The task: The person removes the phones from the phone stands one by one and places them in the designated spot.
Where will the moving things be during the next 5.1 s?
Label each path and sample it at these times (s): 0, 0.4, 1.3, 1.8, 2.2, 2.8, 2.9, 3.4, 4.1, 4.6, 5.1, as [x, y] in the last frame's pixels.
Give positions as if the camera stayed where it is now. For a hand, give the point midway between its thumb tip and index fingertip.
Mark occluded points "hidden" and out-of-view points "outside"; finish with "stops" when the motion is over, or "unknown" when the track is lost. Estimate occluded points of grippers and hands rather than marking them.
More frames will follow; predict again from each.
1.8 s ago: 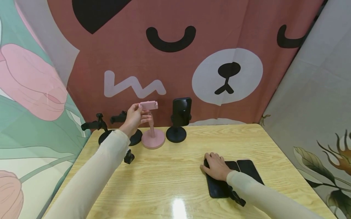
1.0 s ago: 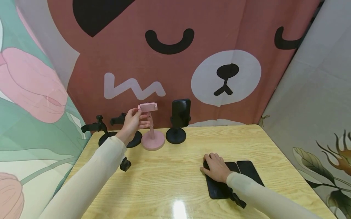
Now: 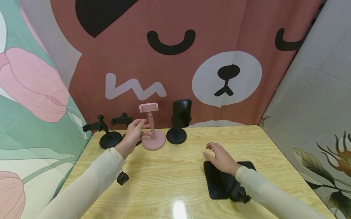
left hand: [146, 120] [154, 123] [166, 125] [171, 119] [174, 118] [175, 119] [175, 119] [175, 119] [175, 118] [173, 119] [172, 121]
right hand: [206, 151] [204, 142] [200, 129] [197, 122] [194, 117] [192, 116] stops

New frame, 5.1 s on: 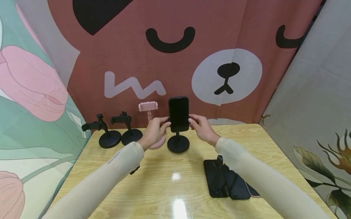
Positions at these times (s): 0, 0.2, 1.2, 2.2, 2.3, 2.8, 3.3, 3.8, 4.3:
black smartphone: [179, 114] [178, 116] [176, 130] [172, 145] [172, 147] [173, 152] [173, 154] [173, 154] [169, 156]
black phone stand with round base: [178, 134] [178, 137] [176, 152] [172, 165] [171, 167] [171, 171] [171, 172] [171, 172] [167, 175]
left hand: [172, 120] [170, 122] [167, 140] [163, 153] [163, 154] [164, 159] stops
right hand: [191, 117] [190, 118] [188, 132] [185, 148] [185, 151] [184, 155] [184, 155] [185, 141] [156, 150]

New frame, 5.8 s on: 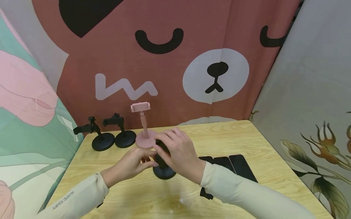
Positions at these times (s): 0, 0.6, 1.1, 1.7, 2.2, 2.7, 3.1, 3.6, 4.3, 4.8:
right hand: [154, 143] [156, 143] [157, 145] [159, 143] [160, 143] [162, 144] [162, 147] [163, 150] [164, 151] [162, 153]

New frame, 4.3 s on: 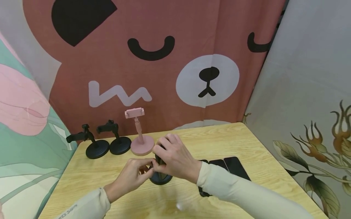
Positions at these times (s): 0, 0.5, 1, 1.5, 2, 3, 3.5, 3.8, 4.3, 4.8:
black smartphone: [161, 160] [160, 161] [162, 162] [163, 164] [161, 166] [166, 166] [172, 164] [177, 161] [182, 158] [186, 154]
right hand: [157, 155] [155, 157] [155, 158] [156, 160] [154, 161] [158, 156] [164, 152] [168, 149] [174, 145] [178, 141]

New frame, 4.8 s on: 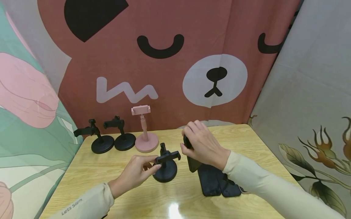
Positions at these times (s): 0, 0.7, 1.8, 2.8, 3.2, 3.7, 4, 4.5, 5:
black smartphone: [192, 154] [195, 155] [197, 161] [196, 166] [194, 170] [194, 173] [194, 173] [194, 174] [193, 177]
black phone stand with round base: [165, 165] [165, 165] [165, 163] [165, 151] [165, 144] [165, 141] [164, 140] [164, 137] [165, 134]
left hand: [163, 164] [162, 163] [158, 157] [156, 139] [156, 132] [157, 128] [157, 126] [157, 123] [158, 120]
right hand: [184, 140] [188, 141] [187, 149] [186, 153] [184, 157] [184, 158] [185, 159] [184, 160] [183, 163]

